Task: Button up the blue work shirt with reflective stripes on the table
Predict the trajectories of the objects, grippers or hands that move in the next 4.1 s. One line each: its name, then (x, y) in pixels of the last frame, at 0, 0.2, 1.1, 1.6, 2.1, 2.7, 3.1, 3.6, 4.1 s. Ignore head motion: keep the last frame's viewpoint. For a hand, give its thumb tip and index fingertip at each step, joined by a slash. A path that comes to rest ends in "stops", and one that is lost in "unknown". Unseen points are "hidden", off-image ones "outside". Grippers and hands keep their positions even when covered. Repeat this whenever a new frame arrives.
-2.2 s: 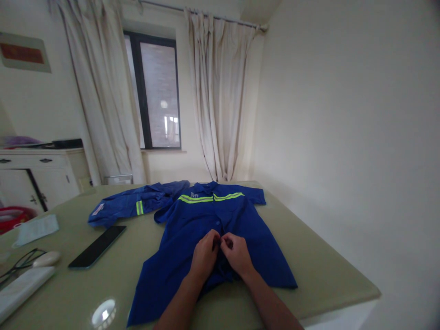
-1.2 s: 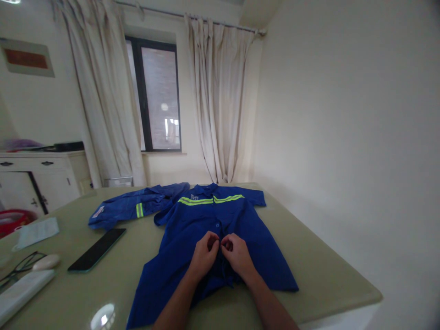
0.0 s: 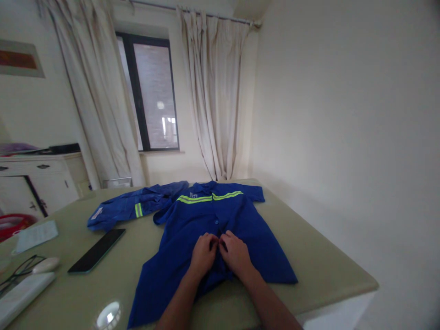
blue work shirt with reflective stripes: (216, 223) (216, 223) (216, 224) (217, 224) (217, 239) (218, 242) stops
left hand: (215, 242)/(219, 243) (217, 243)/(221, 240) (218, 244)/(221, 240) (181, 293)/(188, 265) (185, 289)/(187, 294) (214, 241)/(217, 242) (216, 247)/(218, 245) (220, 240)/(225, 239) (221, 237)/(219, 237)
right hand: (222, 243)/(221, 245) (224, 239)/(222, 242) (222, 235)/(221, 240) (263, 274)/(259, 251) (268, 267)/(273, 273) (227, 236)/(225, 230) (230, 232)/(225, 238) (227, 232)/(223, 238) (224, 225)/(226, 240)

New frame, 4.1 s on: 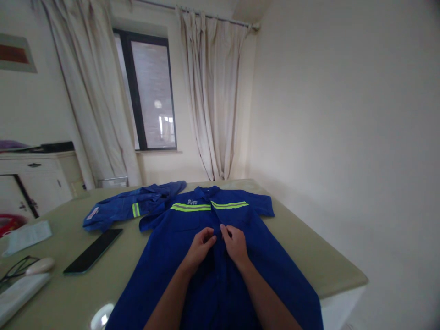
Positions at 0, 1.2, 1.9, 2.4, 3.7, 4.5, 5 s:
left hand: (219, 236)/(217, 236) (216, 234)/(214, 235) (213, 235)/(217, 234) (214, 245)/(214, 245) (211, 233)/(212, 236) (213, 236)/(215, 239) (213, 232)/(214, 237)
right hand: (222, 224)/(224, 240) (217, 235)/(215, 243) (219, 241)/(221, 244) (221, 240)/(220, 245) (217, 231)/(218, 234) (217, 231)/(216, 236) (218, 233)/(216, 237)

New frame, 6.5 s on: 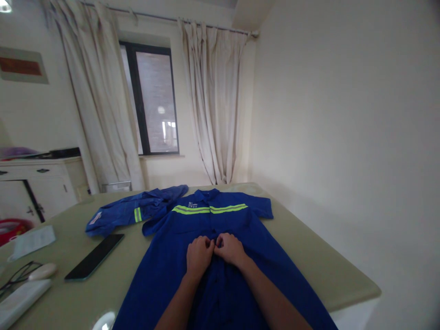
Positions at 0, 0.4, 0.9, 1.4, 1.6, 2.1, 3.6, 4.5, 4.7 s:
blue work shirt with reflective stripes: (214, 247) (215, 247) (214, 247) (213, 246) (214, 246) (214, 246) (217, 261) stops
right hand: (215, 246)/(217, 247) (215, 251)/(216, 248) (216, 249)/(215, 246) (215, 246)/(215, 247) (214, 246)/(215, 246) (215, 239)/(214, 241) (230, 236)/(224, 232) (217, 236)/(215, 239) (217, 236)/(213, 238)

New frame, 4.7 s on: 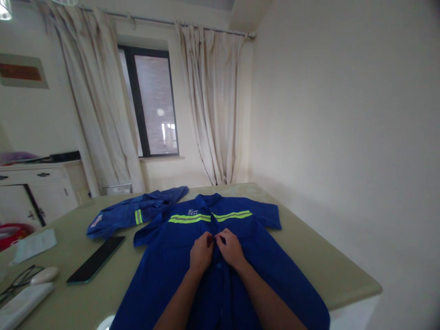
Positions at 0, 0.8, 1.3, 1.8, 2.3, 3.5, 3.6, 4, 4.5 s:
blue work shirt with reflective stripes: (218, 265) (218, 262) (218, 262) (218, 262) (215, 260) (216, 295) (216, 295) (216, 296) (215, 298)
left hand: (211, 242)/(213, 240) (212, 238)/(213, 235) (209, 239)/(212, 238) (211, 239)/(215, 237) (210, 233)/(212, 235) (207, 241)/(207, 242) stops

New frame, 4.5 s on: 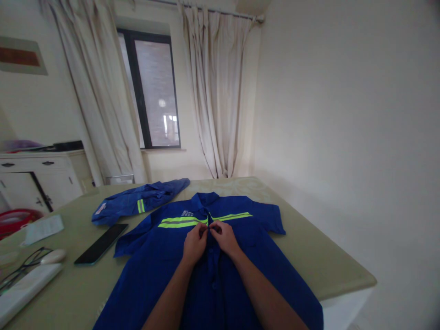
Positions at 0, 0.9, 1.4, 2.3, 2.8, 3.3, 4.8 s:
left hand: (206, 229)/(208, 229) (208, 233)/(210, 233) (203, 248)/(205, 247) (207, 229)/(209, 226) (206, 228)/(208, 227) (209, 228)/(210, 225) (206, 224)/(208, 224)

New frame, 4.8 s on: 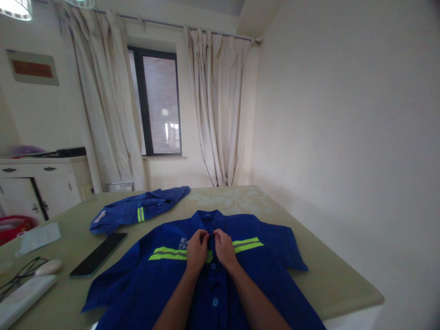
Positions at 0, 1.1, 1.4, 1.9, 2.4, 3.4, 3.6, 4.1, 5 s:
right hand: (217, 234)/(210, 234) (214, 235)/(212, 238) (214, 236)/(212, 236) (214, 238)/(212, 239) (215, 237)/(211, 238) (211, 240)/(208, 240) stops

